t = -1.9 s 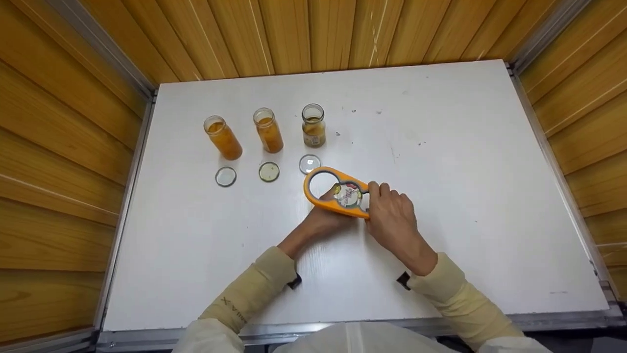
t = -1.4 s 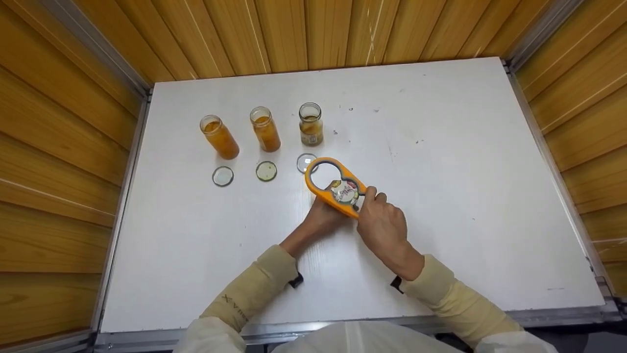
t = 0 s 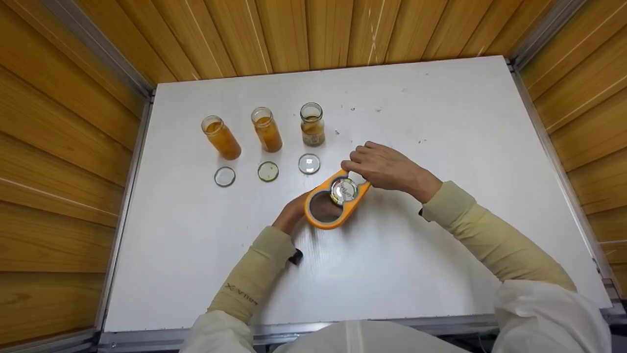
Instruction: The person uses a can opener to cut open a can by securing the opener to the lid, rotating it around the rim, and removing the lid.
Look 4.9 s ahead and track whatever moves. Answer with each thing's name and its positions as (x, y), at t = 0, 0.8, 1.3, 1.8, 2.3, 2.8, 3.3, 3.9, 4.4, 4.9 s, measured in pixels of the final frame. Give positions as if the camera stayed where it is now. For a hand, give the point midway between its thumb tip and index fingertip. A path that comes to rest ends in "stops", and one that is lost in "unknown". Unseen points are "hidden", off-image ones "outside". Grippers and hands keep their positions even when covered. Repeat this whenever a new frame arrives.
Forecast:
orange and gray jar opener: (340, 195) (340, 191) (341, 187) (348, 175) (360, 169) (374, 163) (385, 161) (412, 156) (430, 153) (439, 157)
glass jar of brown sauce with red label: hidden (342, 205) (342, 202) (345, 193) (347, 185) (354, 170) (360, 152) (358, 133) (355, 121) (354, 119)
metal jar lid with colorful printed top: (344, 190) (344, 187) (346, 184) (352, 173) (363, 167) (377, 163) (388, 161) (415, 156) (432, 153) (442, 157)
left hand: (353, 197) (357, 194) (358, 192) (360, 195) (367, 189) (368, 171) (374, 154) (372, 136) (368, 124) (367, 122)
right hand: (361, 172) (366, 174) (368, 173) (374, 164) (387, 160) (401, 159) (413, 159) (440, 157) (458, 155) (467, 161)

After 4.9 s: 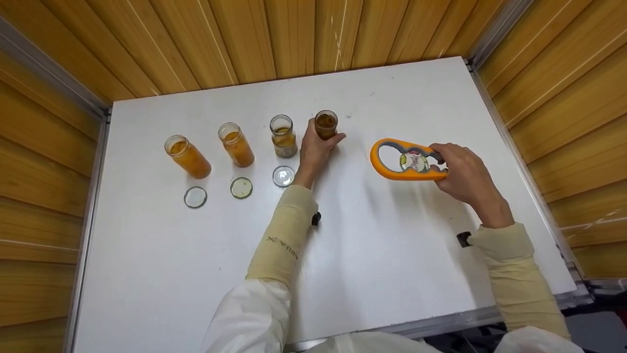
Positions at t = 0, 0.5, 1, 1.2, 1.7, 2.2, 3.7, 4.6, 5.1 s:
orange and gray jar opener: (411, 161) (412, 161) (409, 162) (407, 163) (393, 171) (374, 187) (359, 207) stops
metal jar lid with colorful printed top: (413, 161) (413, 162) (411, 163) (409, 164) (396, 172) (377, 187) (363, 207) stops
left hand: (339, 129) (336, 128) (328, 138) (326, 149) (352, 178) (363, 193) (356, 209) stops
right hand: (438, 163) (437, 164) (434, 166) (433, 168) (417, 173) (401, 184) (385, 199) stops

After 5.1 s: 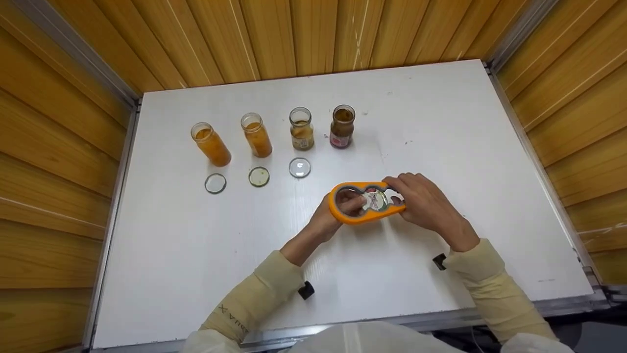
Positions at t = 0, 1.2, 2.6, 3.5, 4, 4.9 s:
orange and gray jar opener: (370, 200) (382, 191) (385, 193) (388, 187) (402, 165) (422, 135)
metal jar lid with colorful printed top: (374, 200) (344, 160) stops
left hand: (371, 199) (348, 166) (346, 170) (331, 174) (297, 180) (243, 195)
right hand: (395, 194) (407, 188) (409, 192) (408, 192) (422, 178) (441, 156)

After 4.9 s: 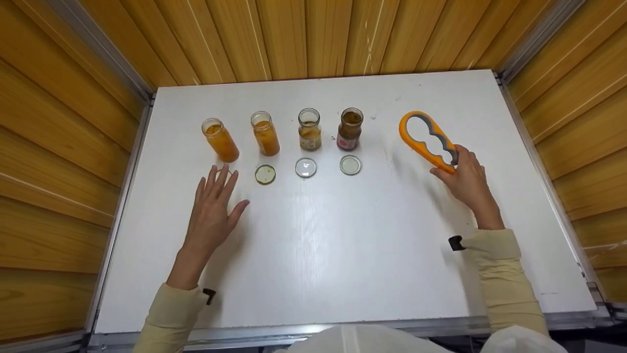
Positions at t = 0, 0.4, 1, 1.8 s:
orange and gray jar opener: (429, 141) (427, 141) (417, 146) (415, 148)
left hand: (248, 191) (248, 199) (249, 205) (247, 206)

